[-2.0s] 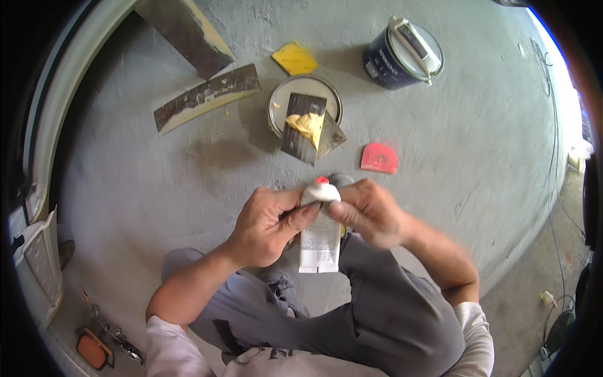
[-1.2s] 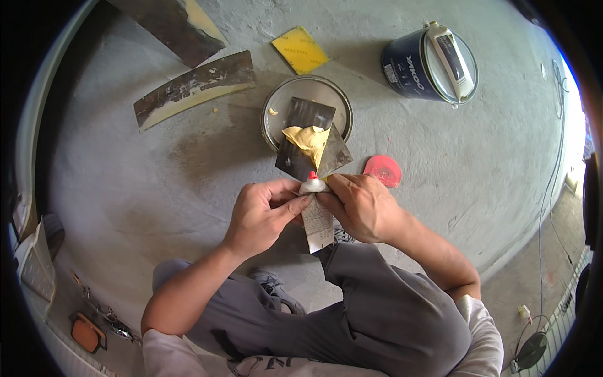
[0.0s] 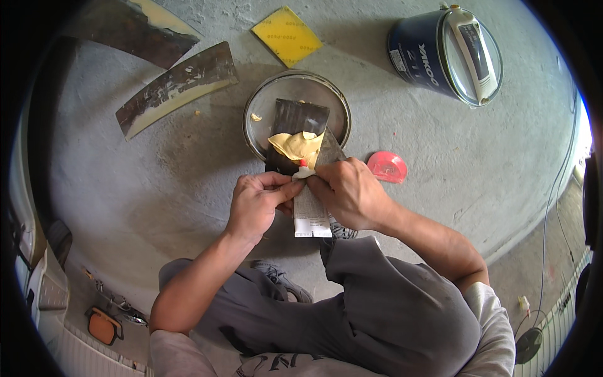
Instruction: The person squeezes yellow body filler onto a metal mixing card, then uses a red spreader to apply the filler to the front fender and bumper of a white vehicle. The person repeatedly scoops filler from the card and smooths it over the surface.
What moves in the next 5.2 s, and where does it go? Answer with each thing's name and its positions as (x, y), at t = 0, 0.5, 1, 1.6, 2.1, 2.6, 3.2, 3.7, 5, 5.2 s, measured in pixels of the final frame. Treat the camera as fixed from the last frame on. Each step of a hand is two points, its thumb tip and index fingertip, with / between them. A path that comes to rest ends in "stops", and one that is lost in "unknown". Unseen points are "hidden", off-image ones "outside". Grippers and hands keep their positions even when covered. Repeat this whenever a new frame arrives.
white hardener tube with red nozzle: (310, 204) (310, 201) (327, 218) (382, 243) (380, 292) (367, 310) (381, 180) (379, 119) stops
rectangular metal mixing card with yellow filler: (298, 141) (298, 141) (298, 141) (313, 178) (316, 227) (319, 246) (221, 211) (287, 248) (337, 248) (335, 239)
square metal scraper blade: (331, 151) (331, 151) (331, 151) (331, 151) (331, 151) (331, 151) (331, 151) (377, 211) (400, 249) (412, 250)
left hand: (298, 183)/(300, 184) (300, 185)/(303, 184) (268, 173)/(260, 176) (275, 201)/(278, 202) (270, 243)/(278, 238) (267, 258)/(275, 250) (208, 249)/(204, 213) (254, 264)/(268, 218) (305, 266)/(320, 229) (305, 260)/(316, 219)
right hand: (312, 182)/(327, 189) (312, 185)/(327, 192) (324, 199)/(343, 198) (356, 223)/(339, 218) (369, 274)/(341, 270) (351, 302)/(335, 295) (348, 129)/(377, 113) (398, 200)/(394, 184) (395, 257)/(394, 255) (404, 251)/(410, 240)

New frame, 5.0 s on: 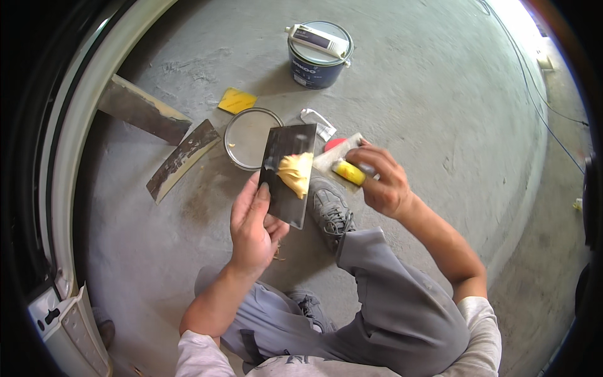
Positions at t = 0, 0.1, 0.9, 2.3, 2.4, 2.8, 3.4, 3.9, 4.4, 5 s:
rectangular metal mixing card with yellow filler: (287, 172) (284, 170) (279, 173) (261, 173) (260, 173) (263, 175) (279, 185) (278, 184) (276, 179) (270, 178)
square metal scraper blade: (341, 159) (356, 158) (320, 170) (300, 210) (301, 203) (297, 216) (313, 161) (306, 171) (298, 193) (301, 184)
left hand: (266, 187)/(273, 168) (266, 186)/(268, 163) (253, 187)/(254, 168) (248, 198)/(247, 172) (245, 198)/(243, 171) (245, 193)/(245, 170) (246, 191)/(246, 164) (247, 190)/(247, 164) (253, 193)/(251, 165) (245, 193)/(245, 170)
right hand: (360, 183)/(344, 169) (363, 172)/(354, 157) (328, 194)/(328, 191) (327, 198)/(323, 194) (327, 203)/(322, 200) (323, 211)/(314, 206) (334, 180)/(324, 162) (331, 189)/(321, 178) (329, 203)/(314, 195) (326, 201)/(315, 190)

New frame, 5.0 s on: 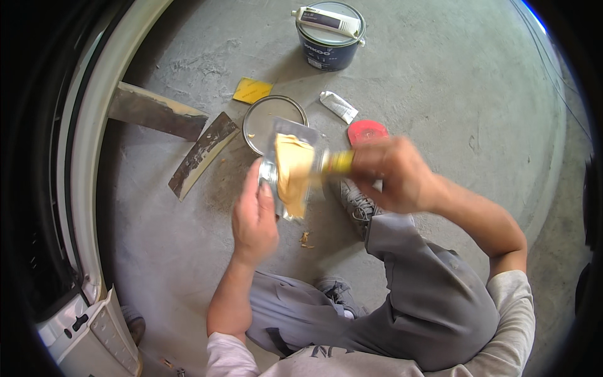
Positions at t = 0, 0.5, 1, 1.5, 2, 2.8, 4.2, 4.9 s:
rectangular metal mixing card with yellow filler: (293, 168) (296, 170) (299, 172) (299, 176) (302, 175) (289, 167) (299, 183) (308, 174)
square metal scraper blade: (325, 172) (328, 155) (332, 153) (331, 152) (325, 157) (317, 197) (363, 151) (332, 192)
left hand: (268, 185)/(266, 161) (268, 186)/(265, 157) (269, 187)/(265, 160) (273, 194)/(269, 162) (278, 196)/(275, 164) (267, 186)/(261, 154) (260, 208)/(275, 171) (275, 179)/(288, 160)
right hand: (352, 188)/(340, 178) (355, 174)/(340, 156) (359, 169)/(345, 154) (358, 174)/(344, 159) (358, 177)/(343, 163) (353, 194)/(334, 182) (389, 176)/(372, 161) (344, 186)/(332, 162)

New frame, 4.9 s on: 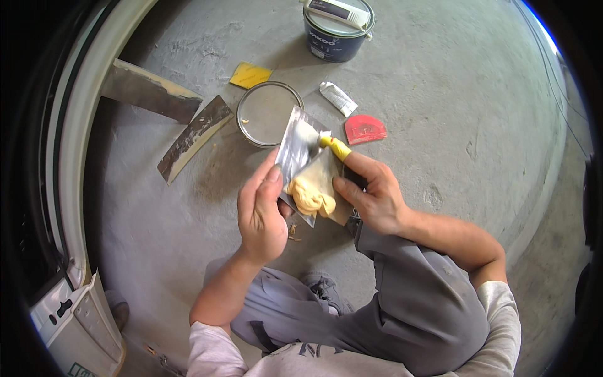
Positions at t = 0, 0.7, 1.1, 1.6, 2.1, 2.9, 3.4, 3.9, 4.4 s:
rectangular metal mixing card with yellow filler: (301, 165) (287, 161) (303, 161) (306, 156) (297, 161) (283, 154) (284, 155) (296, 160) (301, 162)
square metal scraper blade: (325, 186) (351, 149) (341, 152) (341, 150) (319, 165) (319, 192) (321, 174) (332, 149) (342, 136)
left hand: (267, 168)/(282, 149) (249, 189)/(257, 150) (277, 178)/(274, 150) (281, 176)/(278, 148) (272, 179)/(271, 149) (260, 175)/(257, 151) (263, 177)/(260, 149) (270, 178)/(268, 149) (267, 180)/(265, 151)
right hand: (338, 181)/(328, 154) (377, 166)/(353, 153) (362, 171)/(356, 159) (362, 179)/(349, 167) (354, 190)/(343, 182) (355, 189)/(338, 181) (354, 189)/(345, 179) (357, 176)/(346, 163) (360, 165)/(350, 151)

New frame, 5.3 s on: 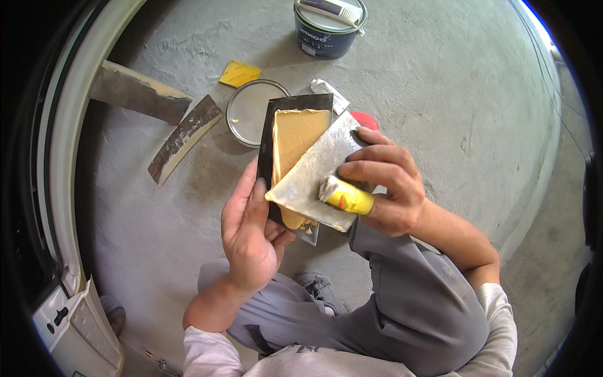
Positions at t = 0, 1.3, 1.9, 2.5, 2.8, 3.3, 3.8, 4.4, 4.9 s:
rectangular metal mixing card with yellow filler: (294, 160) (290, 144) (290, 155) (262, 116) (258, 105) (253, 103) (244, 174) hidden hidden
square metal scraper blade: (318, 176) (306, 188) (364, 112) (349, 104) (358, 70) (228, 129) (220, 203) hidden hidden
red plastic spreader: (365, 122) (365, 122) (365, 122) (365, 122) (365, 122) (349, 125) (379, 234) (480, 335) (563, 278)
left hand: (252, 186)/(264, 156) (273, 166)/(269, 143) (255, 182)/(269, 149) (254, 166)/(243, 125) (240, 158)/(258, 139) (232, 142)/(247, 128) (228, 223)/(247, 207) unknown
right hand: (360, 208)/(337, 187) (349, 213)/(335, 206) (378, 114)/(370, 90) (364, 145)/(359, 125) (379, 75)/(363, 77) (354, 137)/(356, 114) (386, 238)/(385, 223) (494, 345)/(494, 327) (573, 283)/(571, 276)

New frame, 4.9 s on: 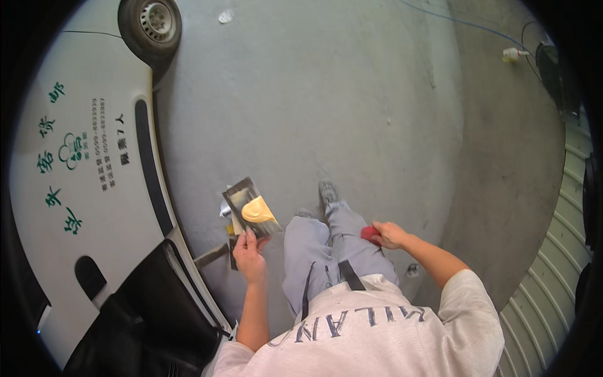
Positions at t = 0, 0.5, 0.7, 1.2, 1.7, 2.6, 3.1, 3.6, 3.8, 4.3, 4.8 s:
rectangular metal mixing card with yellow filler: (253, 207) (224, 16) outside outside outside outside outside outside stops
square metal scraper blade: (236, 218) (200, 14) outside outside hidden outside outside outside stops
red plastic spreader: (370, 234) (362, 82) (351, 30) outside outside hidden outside outside outside stops
left hand: (246, 231)/(256, 229) (203, 28)/(215, 26) outside outside unknown
right hand: (372, 238)/(376, 231) (364, 82)/(361, 87) (347, 32)/(351, 33) outside outside unknown

